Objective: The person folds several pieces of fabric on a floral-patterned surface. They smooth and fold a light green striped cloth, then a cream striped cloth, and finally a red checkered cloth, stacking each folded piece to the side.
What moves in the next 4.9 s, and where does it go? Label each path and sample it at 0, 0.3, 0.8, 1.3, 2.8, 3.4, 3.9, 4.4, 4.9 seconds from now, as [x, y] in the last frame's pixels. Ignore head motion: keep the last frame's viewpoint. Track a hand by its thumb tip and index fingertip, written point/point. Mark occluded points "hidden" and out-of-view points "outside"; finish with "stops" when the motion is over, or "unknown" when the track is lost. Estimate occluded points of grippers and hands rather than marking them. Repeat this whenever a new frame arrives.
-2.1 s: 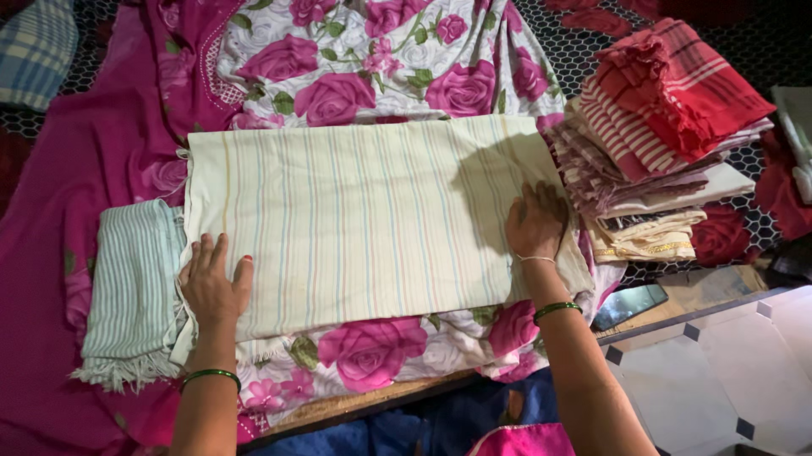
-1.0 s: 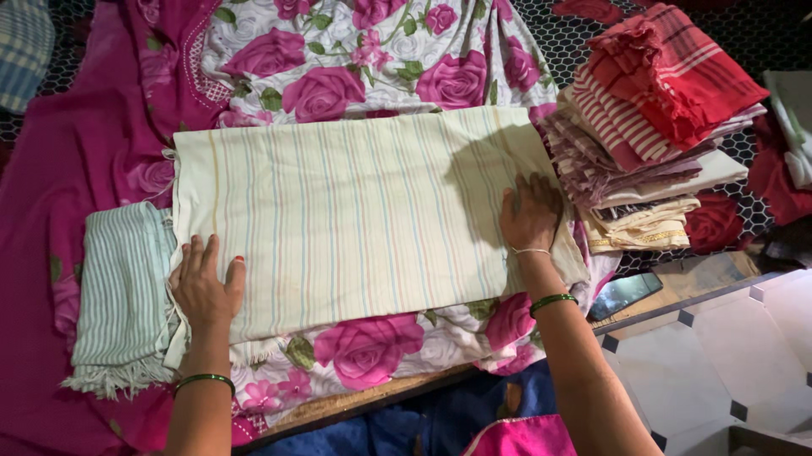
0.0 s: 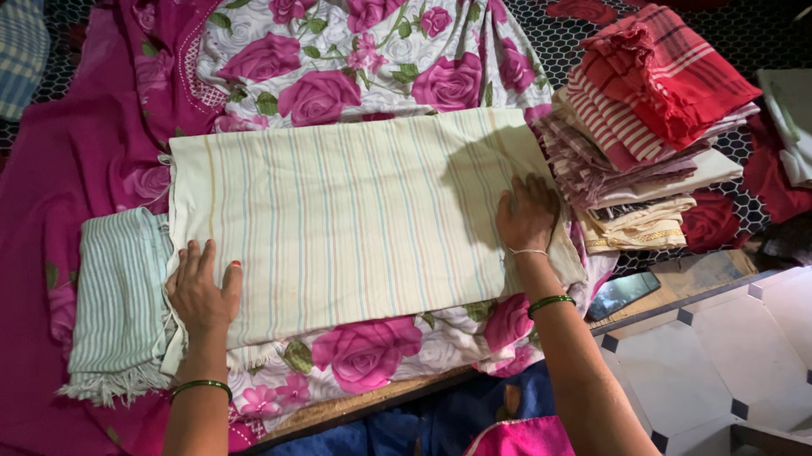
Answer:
left hand: [235, 264]/[209, 241] [235, 265]/[209, 242] [238, 265]/[209, 241] [226, 271]/[190, 244] [225, 270]/[187, 249] [224, 271]/[185, 247] [224, 277]/[185, 251] [223, 274]/[188, 250] [230, 279]/[194, 254]
right hand: [507, 194]/[516, 177] [506, 195]/[516, 178] [501, 197]/[513, 173] [232, 253]/[228, 221] [239, 269]/[228, 239] [194, 184]/[206, 152] [432, 145]/[452, 122] [488, 191]/[520, 176] [281, 271]/[302, 231]

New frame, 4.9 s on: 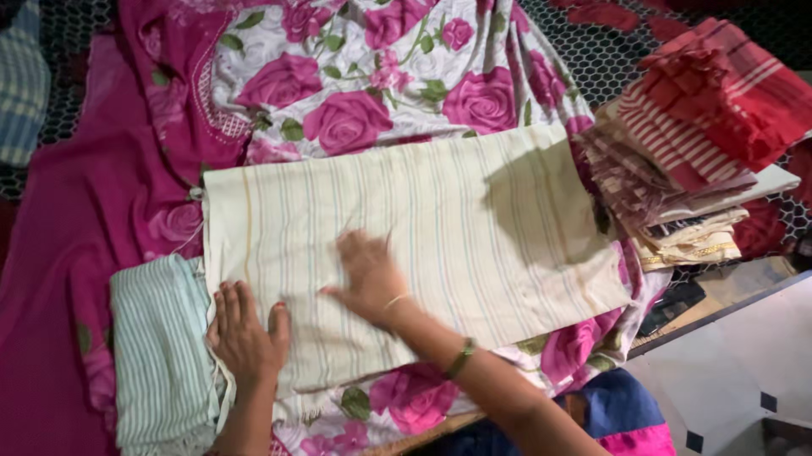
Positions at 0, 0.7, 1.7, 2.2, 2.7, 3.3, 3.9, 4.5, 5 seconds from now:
light green striped fringed cloth: [162, 355] [162, 355] [165, 335] [97, 393] [84, 403] stops
left hand: [277, 307]/[238, 284] [265, 293]/[222, 275] [181, 345]/[126, 358] [74, 402]/[39, 422] [294, 307]/[247, 282] [257, 324]/[202, 307] stops
right hand: [328, 294]/[344, 249] [200, 220]/[201, 184] [223, 346]/[224, 300] [445, 273]/[444, 261] [439, 284]/[441, 246] [406, 180]/[443, 151] [470, 148]/[487, 124] [516, 225]/[546, 192] [330, 343]/[347, 292]

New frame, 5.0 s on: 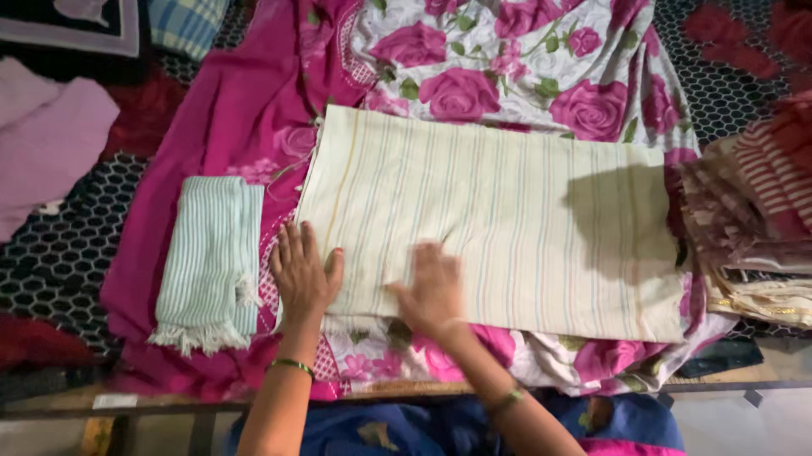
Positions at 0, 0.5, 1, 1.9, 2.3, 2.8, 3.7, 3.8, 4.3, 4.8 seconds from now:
cream striped cloth: [488, 228] [488, 228] [478, 238] [530, 38] [478, 235] [478, 174] [468, 174] stops
left hand: [338, 251]/[302, 222] [345, 233]/[323, 206] [356, 173]/[374, 118] unknown
right hand: [395, 290]/[420, 253] [562, 236]/[576, 207] [602, 180]/[621, 145] outside [691, 314]/[683, 302] [660, 155]/[669, 149] [592, 180]/[611, 162] [593, 183]/[615, 162] [597, 182]/[624, 162] [601, 221]/[633, 199]

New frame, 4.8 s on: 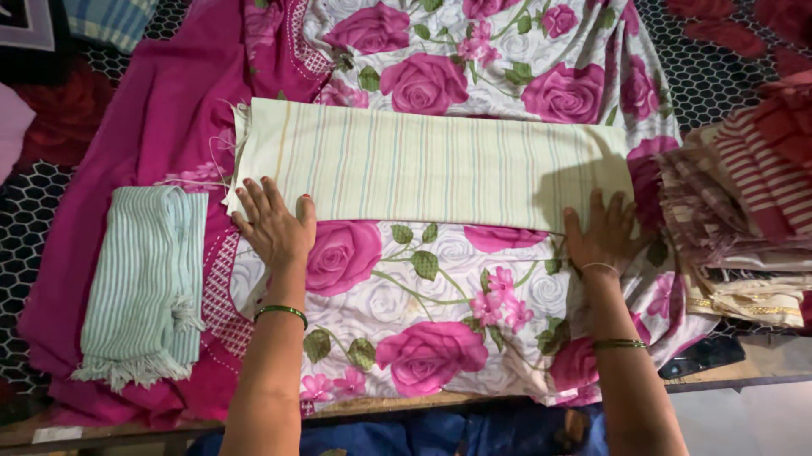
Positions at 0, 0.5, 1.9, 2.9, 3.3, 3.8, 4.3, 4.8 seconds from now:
cream striped cloth: [434, 170] [434, 170] [434, 170] [438, 188] [435, 225] stops
left hand: [303, 198]/[262, 178] [303, 195]/[262, 175] [304, 196]/[265, 175] [242, 232]/[252, 216] [372, 252]/[358, 217] [383, 225]/[359, 191] [378, 227]/[351, 195] [353, 194]/[326, 164]
right hand: [568, 213]/[599, 190] [571, 212]/[599, 191] [579, 212]/[604, 193] [649, 247]/[632, 226] [477, 241]/[473, 219] [410, 219]/[427, 181] [527, 202]/[552, 173] [545, 201]/[570, 175]

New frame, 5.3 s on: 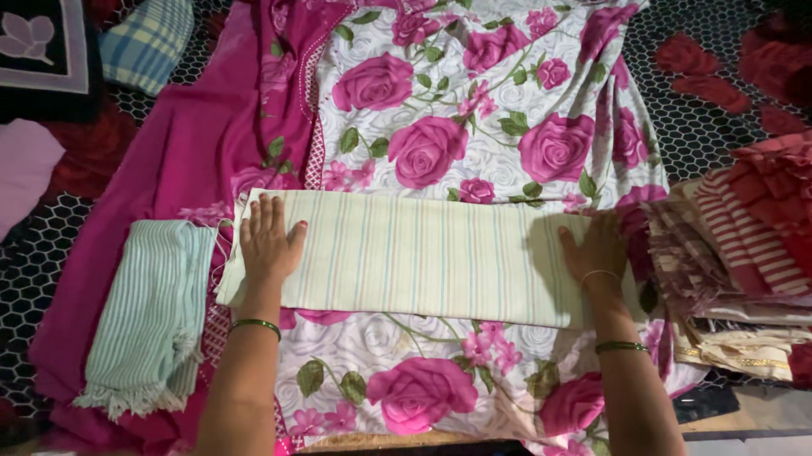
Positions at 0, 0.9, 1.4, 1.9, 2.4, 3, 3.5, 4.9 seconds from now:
cream striped cloth: [428, 257] [428, 257] [428, 257] [438, 257] [486, 244] [514, 242] [486, 237] [468, 248]
left hand: [304, 223]/[276, 196] [397, 251]/[391, 224] [281, 252]/[252, 233] [281, 242]/[276, 232] [570, 223]/[557, 201] [465, 247]/[431, 226] [438, 228]/[430, 190] [463, 283]/[450, 239]
right hand: [563, 230]/[596, 212] [426, 240]/[436, 213] [565, 241]/[601, 220] [565, 255]/[603, 235] [564, 259]/[600, 238] [546, 300]/[548, 276] [562, 278]/[578, 258] [525, 298]/[523, 273]

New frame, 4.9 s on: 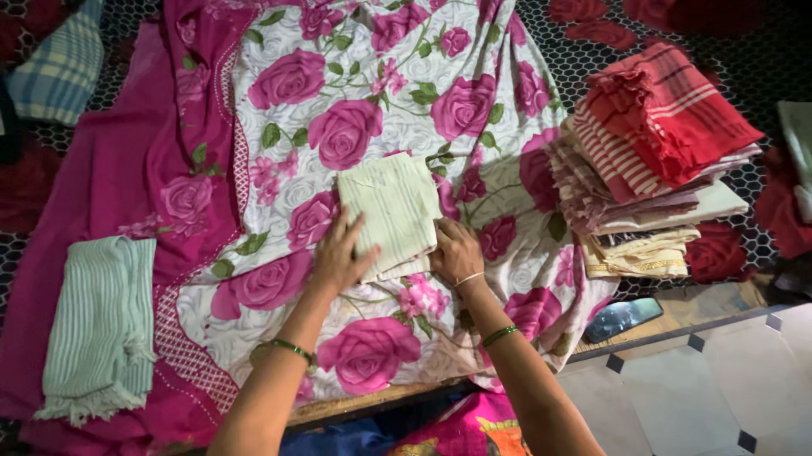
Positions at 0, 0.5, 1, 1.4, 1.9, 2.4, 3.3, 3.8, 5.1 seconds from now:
cream striped cloth: [390, 215] [398, 216] [391, 219] [345, 171] [120, 317] stops
red checkered cloth: [672, 111] [672, 111] [672, 111] [672, 111] [672, 111] [683, 101] [466, 170] [430, 228] [421, 232]
left hand: [382, 244]/[365, 207] [388, 271]/[352, 218] [384, 272]/[341, 220] [378, 274]/[348, 225] [380, 266]/[345, 221] [377, 262]/[346, 221] [374, 259]/[347, 221] [374, 256]/[348, 217] [368, 253]/[349, 220]
right hand: [439, 247]/[433, 225] [359, 234]/[360, 206] [398, 224]/[429, 207] [336, 190]/[342, 180] [183, 267]/[186, 240] [655, 139]/[672, 120] [486, 162]/[479, 166] [458, 220]/[464, 231] [454, 221]/[461, 234]

